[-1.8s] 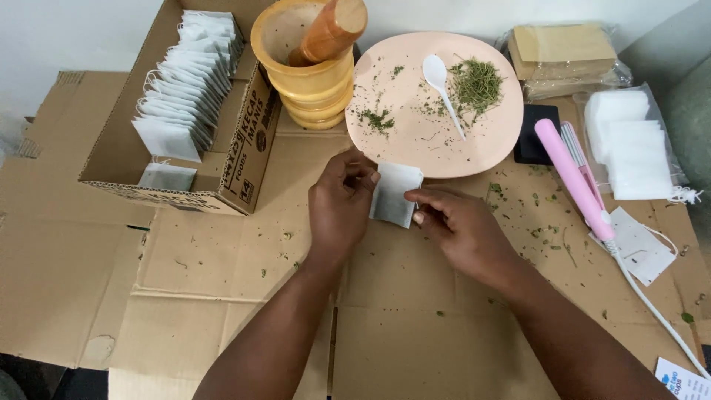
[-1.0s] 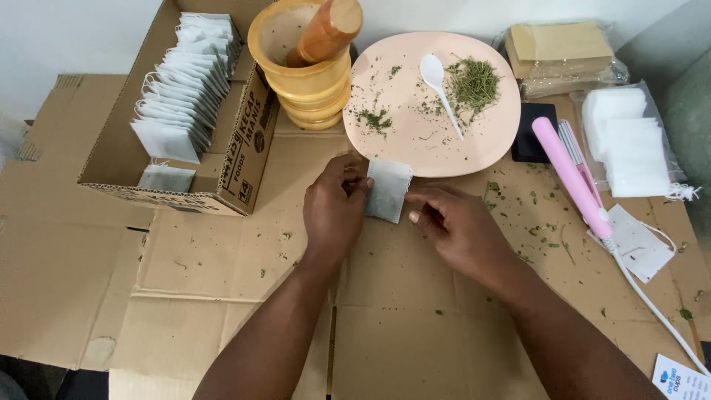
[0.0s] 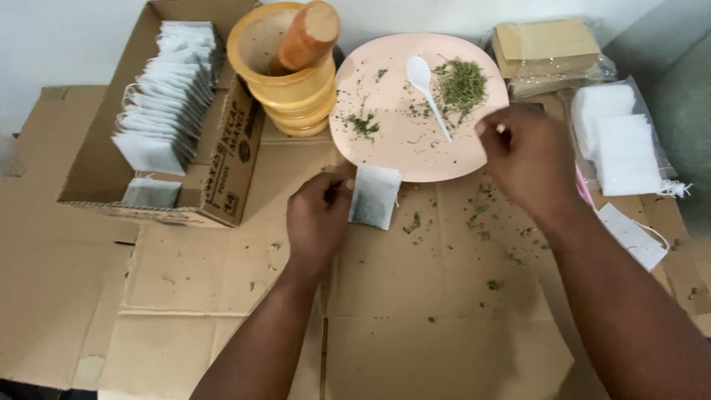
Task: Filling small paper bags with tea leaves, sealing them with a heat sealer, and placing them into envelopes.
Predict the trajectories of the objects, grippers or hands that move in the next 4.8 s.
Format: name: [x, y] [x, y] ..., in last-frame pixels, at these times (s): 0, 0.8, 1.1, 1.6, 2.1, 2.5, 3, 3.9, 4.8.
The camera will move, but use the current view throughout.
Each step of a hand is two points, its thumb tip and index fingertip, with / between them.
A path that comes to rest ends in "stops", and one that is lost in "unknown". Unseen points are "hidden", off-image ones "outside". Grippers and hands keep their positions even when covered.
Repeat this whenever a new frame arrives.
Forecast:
brown kraft paper envelope: [544, 40] [544, 40] [544, 40] [544, 40] [573, 25] [564, 27] [567, 26] [462, 13] [406, 191]
left hand: [348, 180]/[348, 180] [349, 183]/[349, 182] [349, 187]/[347, 183] [350, 187]/[347, 182] [351, 185]/[348, 181] [349, 186]/[349, 182] [349, 187]/[347, 184] [344, 179]/[345, 174] [370, 202]/[377, 203]
right hand: [489, 125]/[485, 122] [504, 63]/[518, 53] [491, 62]/[517, 57] [497, 64]/[514, 85] [487, 51]/[509, 66] [483, 64]/[499, 46] [498, 83]/[502, 54] [435, 60]/[440, 68] [433, 213]/[415, 202]

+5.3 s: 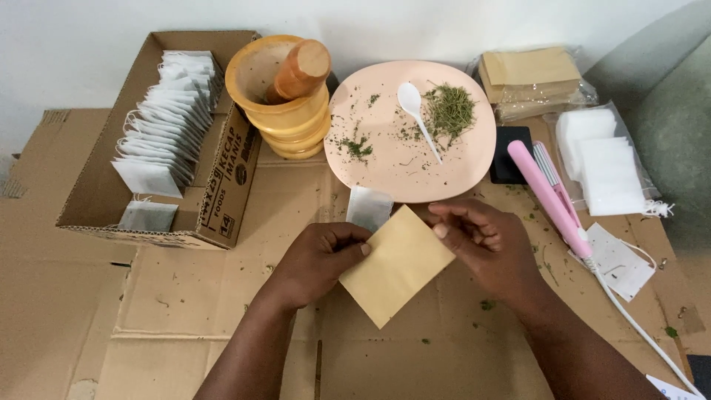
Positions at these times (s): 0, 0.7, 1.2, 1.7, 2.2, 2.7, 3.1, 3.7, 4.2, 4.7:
brown kraft paper envelope: [394, 264] [388, 267] [391, 269] [395, 276] [388, 268] [390, 266] [392, 269] [378, 254] stops
left hand: [367, 244]/[379, 241] [367, 241]/[377, 235] [369, 240]/[377, 239] [375, 247]/[381, 244] [368, 237]/[374, 236] [371, 239]/[374, 236] [379, 251]/[379, 239] [369, 233]/[365, 221] [362, 228]/[358, 216] [363, 230]/[361, 220]
right hand: [448, 232]/[438, 211] [421, 246]/[418, 217] [421, 240]/[420, 213] [421, 241]/[418, 216] [417, 246]/[416, 212] [419, 244]/[417, 209] [418, 243]/[417, 209] [415, 248]/[414, 212] [416, 253]/[415, 216] [413, 251]/[411, 218]

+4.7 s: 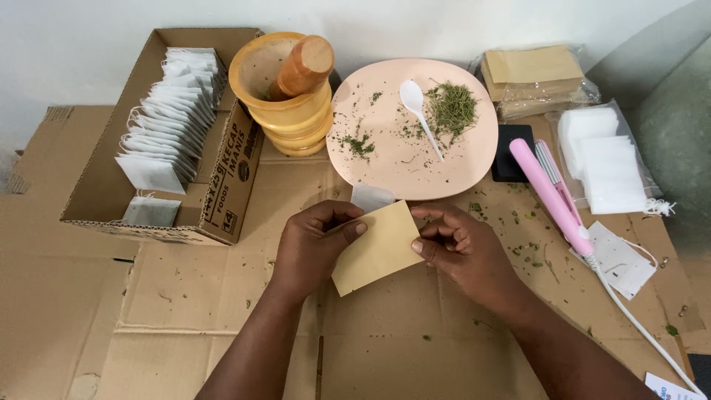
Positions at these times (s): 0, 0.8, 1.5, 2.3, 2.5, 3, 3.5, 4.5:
brown kraft paper envelope: [377, 247] [374, 246] [376, 247] [380, 253] [382, 257] [382, 258] [383, 260] [384, 264]
left hand: [364, 226]/[362, 216] [362, 223]/[356, 211] [363, 225]/[359, 213] [371, 234]/[370, 219] [372, 235]/[370, 220] [372, 238]/[370, 222] [374, 238]/[373, 222] [377, 241]/[377, 226]
right hand: [414, 247]/[412, 214] [414, 243]/[411, 214] [420, 237]/[412, 212] [420, 239]/[415, 216] [421, 237]/[417, 215] [424, 242]/[416, 221] [424, 243]/[417, 223] [424, 247]/[420, 228]

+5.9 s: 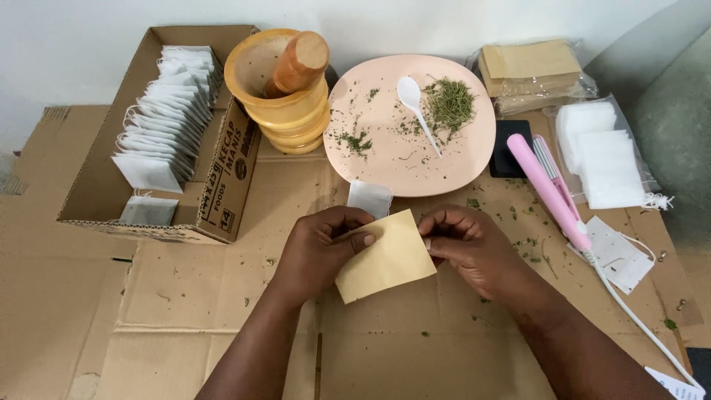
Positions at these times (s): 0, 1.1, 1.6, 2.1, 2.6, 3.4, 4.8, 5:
brown kraft paper envelope: [383, 257] [383, 261] [386, 259] [385, 266] [379, 265] [378, 265] [388, 238] [388, 239]
left hand: [372, 238]/[372, 220] [372, 240]/[372, 222] [378, 240]/[376, 220] [379, 243]/[377, 226] [377, 241]/[375, 224] [375, 247]/[375, 229] [361, 239]/[360, 208] [348, 218]/[356, 198]
right hand: [423, 242]/[420, 231] [418, 243]/[424, 234] [417, 243]/[419, 235] [416, 250]/[411, 248] [405, 261]/[399, 250] [398, 269]/[394, 273] [418, 256]/[415, 261] [418, 250]/[407, 259]

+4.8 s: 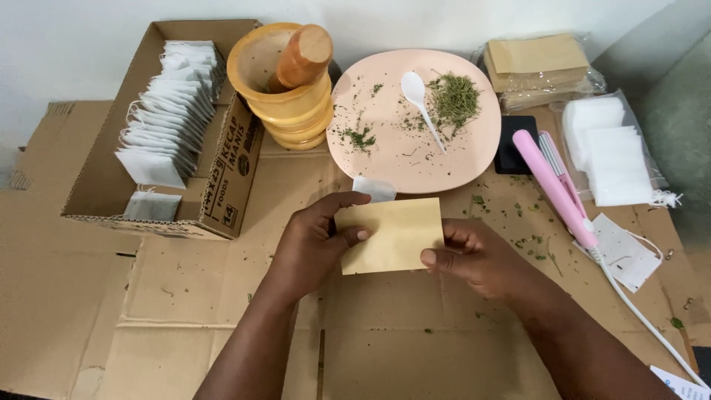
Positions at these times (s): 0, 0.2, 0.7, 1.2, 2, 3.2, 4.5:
brown kraft paper envelope: [389, 236] [389, 236] [384, 237] [380, 240] [376, 243] [373, 240] [362, 230]
left hand: [362, 236]/[361, 205] [349, 215]/[357, 195] [340, 210]/[355, 199] [337, 212]/[355, 201] [376, 288]/[376, 204] [385, 285]/[377, 198] [368, 265]/[363, 193]
right hand: [420, 254]/[416, 258] [419, 247]/[409, 257] [429, 246]/[406, 243] [425, 243]/[396, 230] [403, 253]/[380, 240] [399, 250]/[391, 223] [417, 221]/[402, 199]

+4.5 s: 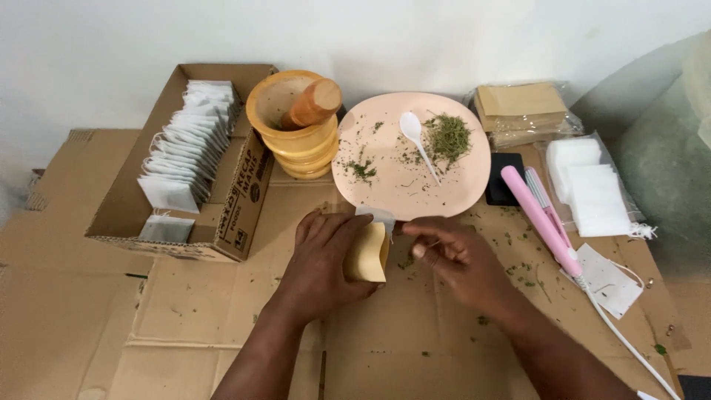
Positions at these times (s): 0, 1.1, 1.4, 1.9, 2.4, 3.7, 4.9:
white filled tea bag: [378, 219] [403, 215] [421, 236] [437, 245] [416, 255] [413, 243] [425, 219]
brown kraft paper envelope: [367, 253] [352, 243] [358, 250] [369, 270] [368, 282] [378, 260] [385, 269]
left hand: [371, 287]/[368, 220] [362, 278]/[354, 209] [364, 289]/[366, 218] [382, 311]/[390, 235] [387, 320]/[399, 244] [386, 306]/[386, 220] [394, 315]/[396, 229]
right hand: [417, 246]/[404, 226] [423, 206]/[427, 207] [447, 223]/[449, 227] [469, 249]/[485, 230] [447, 255]/[457, 231] [436, 248]/[426, 234] [404, 259]/[402, 244]

